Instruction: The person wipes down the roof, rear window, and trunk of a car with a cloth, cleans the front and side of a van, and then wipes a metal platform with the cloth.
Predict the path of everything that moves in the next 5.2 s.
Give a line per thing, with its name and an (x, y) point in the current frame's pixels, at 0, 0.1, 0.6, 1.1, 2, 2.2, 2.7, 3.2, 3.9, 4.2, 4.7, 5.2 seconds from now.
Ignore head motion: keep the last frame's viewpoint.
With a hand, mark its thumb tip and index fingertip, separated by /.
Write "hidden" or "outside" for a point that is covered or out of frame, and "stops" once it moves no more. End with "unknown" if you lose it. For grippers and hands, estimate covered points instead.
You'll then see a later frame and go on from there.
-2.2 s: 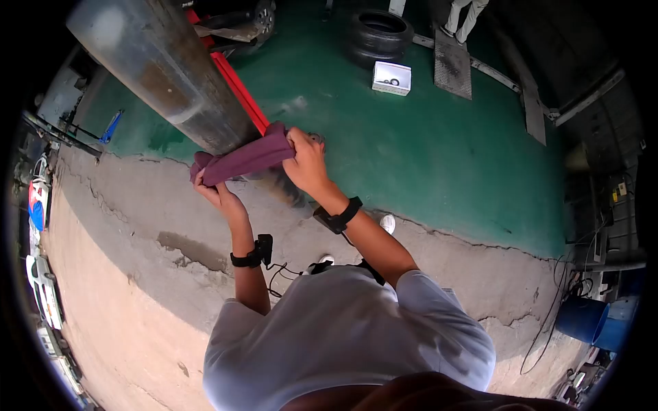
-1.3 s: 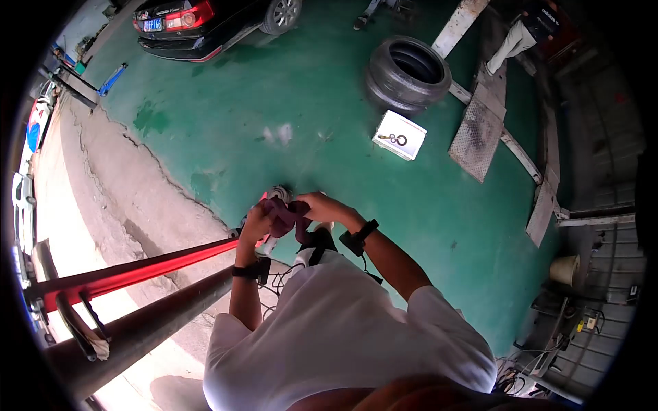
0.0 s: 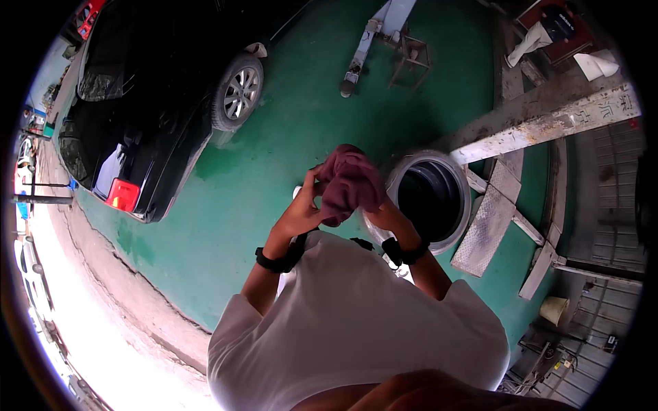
maroon cloth: (350, 182) (353, 135) (348, 38) outside outside outside outside outside outside outside outside outside
left hand: (341, 210)/(334, 166) (337, 174)/(327, 121) (334, 40)/(337, 30) outside outside outside outside outside outside outside outside outside
right hand: (355, 194)/(352, 175) (357, 154)/(352, 135) (368, 43)/(362, 48) outside outside outside outside outside outside outside outside outside

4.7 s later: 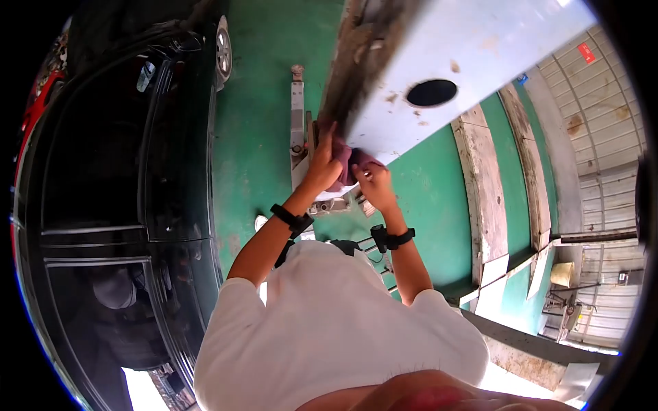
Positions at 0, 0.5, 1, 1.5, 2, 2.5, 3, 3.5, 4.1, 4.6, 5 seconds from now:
maroon cloth: (350, 164) (332, 143) (274, 109) (241, 92) (266, 25) outside outside outside outside outside (458, 5)
left hand: (343, 153)/(335, 121) (323, 146)/(319, 123) (266, 145)/(263, 139) (236, 75)/(237, 72) (273, 1)/(268, 3) (292, 11)/(299, 2) outside outside outside (430, 5)/(432, 4) (458, 6)/(458, 4)
right hand: (355, 171)/(359, 168) (358, 141)/(362, 142) (269, 178)/(273, 177) (248, 85)/(250, 89) (262, 31)/(275, 30) outside outside outside outside outside (462, 10)/(463, 8)

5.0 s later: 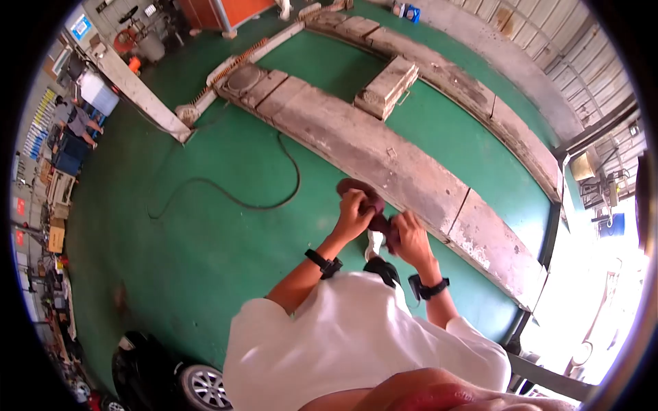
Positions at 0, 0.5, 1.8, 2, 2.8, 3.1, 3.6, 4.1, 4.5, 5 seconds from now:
maroon cloth: (370, 209) (413, 175) (376, 144) (343, 131) (373, 155) (394, 183) (393, 170) (395, 159) (390, 152) (418, 158)
small rectangular metal piece: (392, 153) (392, 153) (392, 153) (392, 153) (392, 153) (392, 153) (392, 153) (401, 155) (434, 158) hidden
left hand: (370, 204)/(366, 200) (407, 128)/(406, 125) (373, 156)/(379, 133) (343, 138)/(346, 129) (373, 167)/(376, 162) (372, 162)/(370, 168) (362, 166)/(361, 158) (361, 160)/(362, 157) (357, 162)/(358, 159) (354, 167)/(356, 160)
right hand: (395, 233)/(395, 223) (428, 189)/(426, 179) (371, 149)/(376, 135) (345, 135)/(348, 118) (371, 150)/(385, 154) (396, 181)/(407, 187) (377, 170)/(384, 170) (388, 168)/(393, 166) (379, 159)/(382, 158) (408, 167)/(414, 166)

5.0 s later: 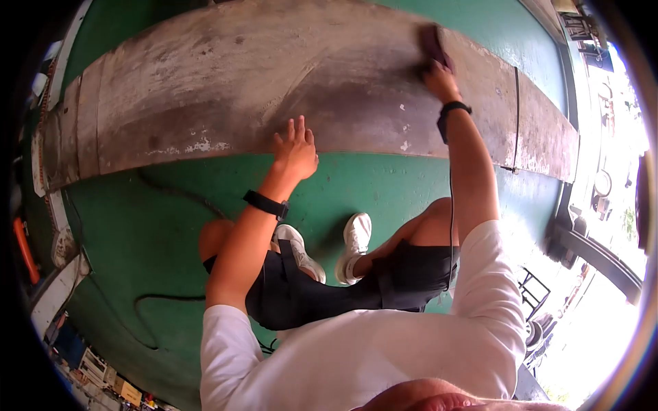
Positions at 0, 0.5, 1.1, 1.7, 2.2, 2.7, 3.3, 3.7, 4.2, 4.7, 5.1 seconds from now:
maroon cloth: (435, 47) (362, 29) (388, 10) (302, 39) (258, 85) (475, 89) (187, 111) (375, 33) (481, 112) (244, 88) (439, 83)
left hand: (313, 155)/(305, 129) (322, 165)/(316, 136) (321, 165)/(317, 136) (333, 165)/(322, 146) (284, 159)/(275, 134) (313, 141)/(315, 117) (316, 146)/(319, 125) (322, 150)/(323, 119) (322, 149)/(321, 117) (232, 120)/(226, 94) (294, 133)/(293, 111)
right hand: (423, 72)/(429, 64) (336, 51)/(338, 37) (394, 26)/(391, 20) (306, 76)/(300, 53) (291, 88)/(275, 79) (457, 84)/(468, 83) (214, 123)/(198, 125) (389, 62)/(390, 42) (464, 105)/(474, 99) (240, 122)/(235, 104) (433, 97)/(443, 85)

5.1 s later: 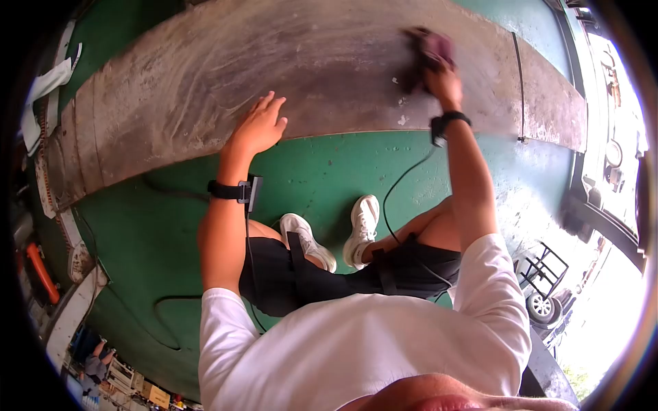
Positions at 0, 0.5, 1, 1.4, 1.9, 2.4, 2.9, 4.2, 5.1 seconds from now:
maroon cloth: (430, 53) (422, 37) (247, 30) (479, 81) (226, 24) (229, 62) (449, 57) (303, 78) (365, 93)
left hand: (282, 118)/(280, 98) (296, 117)/(290, 104) (293, 146)/(290, 129) (310, 139)/(307, 124) (309, 147)/(305, 131) (311, 147)/(304, 131) (334, 151)/(324, 138) (304, 107)/(304, 77) (341, 100)/(338, 86)
right hand: (426, 68)/(435, 55) (397, 50)/(406, 38) (278, 31)/(265, 26) (466, 75)/(476, 71) (239, 52)/(231, 51) (269, 57)/(260, 56) (441, 72)/(453, 64) (331, 75)/(337, 54) (372, 108)/(357, 93)

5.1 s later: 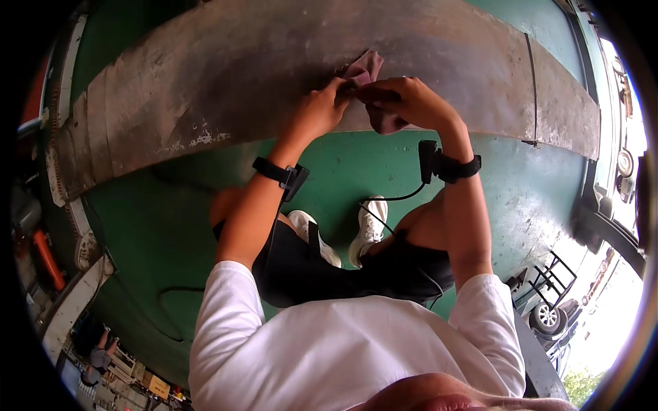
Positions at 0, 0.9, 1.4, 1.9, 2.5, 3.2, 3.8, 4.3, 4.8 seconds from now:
maroon cloth: (372, 90) (385, 73) (414, 61) (429, 52) (413, 67) (358, 68) (377, 29) (315, 39) (467, 59)
left hand: (348, 98)/(346, 84) (328, 93)/(325, 80) (327, 94)/(323, 79) (321, 96)/(311, 70) (325, 92)/(316, 59) (302, 112)/(289, 89) (312, 82)/(304, 65) (297, 123)/(278, 89) (293, 117)/(280, 89)
right hand: (378, 105)/(364, 90) (407, 60)/(403, 54) (438, 47)/(437, 42) (447, 56)/(441, 28) (426, 59)/(411, 35) (323, 102)/(320, 69) (371, 65)/(365, 51) (332, 65)/(324, 46) (434, 41)/(436, 42)

